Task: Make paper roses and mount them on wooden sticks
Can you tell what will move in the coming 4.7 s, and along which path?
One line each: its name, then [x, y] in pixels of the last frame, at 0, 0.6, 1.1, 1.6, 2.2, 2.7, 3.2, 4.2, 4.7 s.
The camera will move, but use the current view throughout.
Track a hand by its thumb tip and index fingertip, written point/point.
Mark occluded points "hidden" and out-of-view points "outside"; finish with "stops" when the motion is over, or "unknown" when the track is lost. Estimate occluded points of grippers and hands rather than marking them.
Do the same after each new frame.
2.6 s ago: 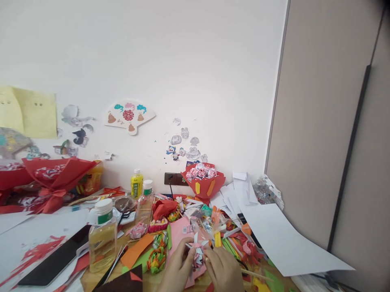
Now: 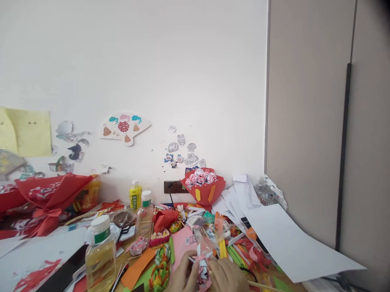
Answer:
wooden stick: [250, 283] [254, 281] [249, 274] [250, 272] [252, 276] [250, 277] [251, 277] [252, 281] [251, 280]
left hand: [199, 259]/[202, 258] [201, 260]/[203, 255] [199, 270]/[205, 264] [202, 266]/[206, 266] [199, 259]/[201, 260] [200, 265]/[204, 263] [200, 264]/[205, 261] [207, 267]/[201, 263] [206, 267]/[202, 263]
right hand: [212, 268]/[207, 261] [215, 270]/[210, 261] [209, 273]/[206, 279] [210, 273]/[210, 282] [210, 269]/[208, 269] [211, 269]/[206, 272] [210, 266]/[210, 275] [217, 265]/[214, 272] [216, 266]/[212, 270]

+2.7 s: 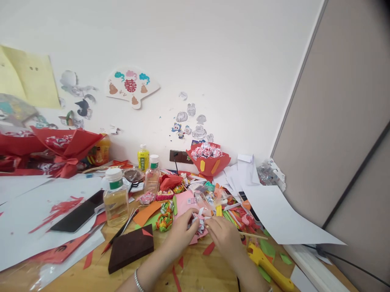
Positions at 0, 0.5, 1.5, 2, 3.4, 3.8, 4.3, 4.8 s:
pink and white paper rose: [201, 221] [201, 222] [203, 216] [201, 218] [199, 213] stops
left hand: [198, 220]/[202, 218] [199, 219]/[203, 217] [205, 221]/[200, 218] [204, 222]/[200, 218] [202, 219]/[196, 213] stops

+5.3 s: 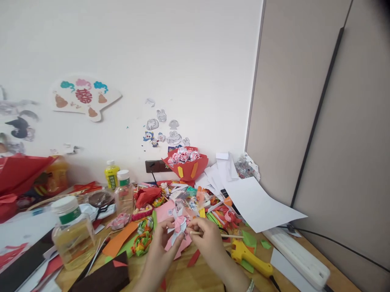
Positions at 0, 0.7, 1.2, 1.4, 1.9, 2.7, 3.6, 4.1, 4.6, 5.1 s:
left hand: [180, 233]/[174, 229] [176, 230]/[169, 225] [178, 228]/[170, 224] [177, 228]/[169, 223] [176, 226]/[175, 216] [178, 226]/[176, 219] [178, 226]/[176, 218] [176, 226]/[174, 217] [177, 226]/[175, 218] [174, 224]/[171, 219]
right hand: [191, 231]/[186, 231] [189, 238]/[180, 226] [196, 235]/[183, 222] [194, 235]/[183, 225] [191, 230]/[186, 237] [188, 232]/[185, 238] [186, 234]/[186, 239] [189, 230]/[186, 234] [188, 231]/[187, 237] [187, 240]/[180, 231]

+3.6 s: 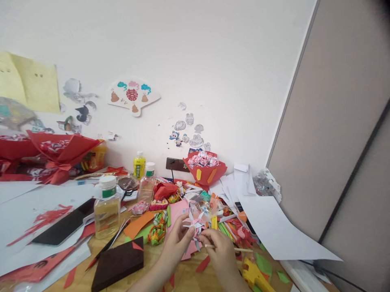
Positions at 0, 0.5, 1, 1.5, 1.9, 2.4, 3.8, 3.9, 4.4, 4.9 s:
pink and white paper rose: [197, 228] [196, 226] [196, 227] [193, 222] [192, 220] [194, 223] [197, 231] stops
right hand: [202, 235]/[200, 241] [206, 233]/[201, 236] [204, 233]/[201, 239] [202, 241]/[195, 231] [203, 242]/[196, 223] [205, 242]/[198, 222] [206, 232]/[205, 239] [207, 233]/[204, 237] [208, 234]/[204, 236] [209, 234]/[204, 233]

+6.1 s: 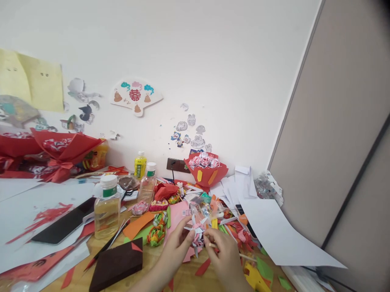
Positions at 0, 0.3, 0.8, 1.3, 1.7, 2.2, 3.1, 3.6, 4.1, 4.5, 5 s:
right hand: [208, 238]/[203, 239] [207, 236]/[202, 239] [208, 236]/[205, 235] [207, 236]/[205, 235] [208, 236]/[205, 235] [208, 237]/[204, 236] [209, 236]/[205, 233] [207, 238]/[203, 231] stops

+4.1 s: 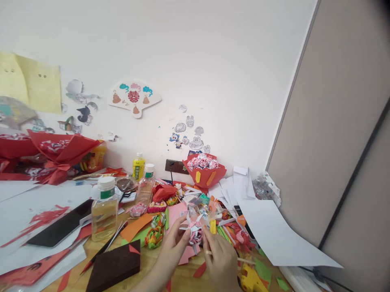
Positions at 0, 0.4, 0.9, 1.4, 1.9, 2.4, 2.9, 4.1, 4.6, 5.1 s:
wooden stick: [239, 260] [240, 259] [239, 256] [238, 255] [237, 251] stops
right hand: [208, 239]/[202, 229] [208, 237]/[202, 232] [208, 238]/[201, 232] [207, 241]/[200, 231] [204, 247]/[197, 232] [202, 244]/[196, 231] [199, 252]/[192, 233] [202, 239]/[197, 242] [202, 238]/[200, 243] [203, 237]/[199, 240]

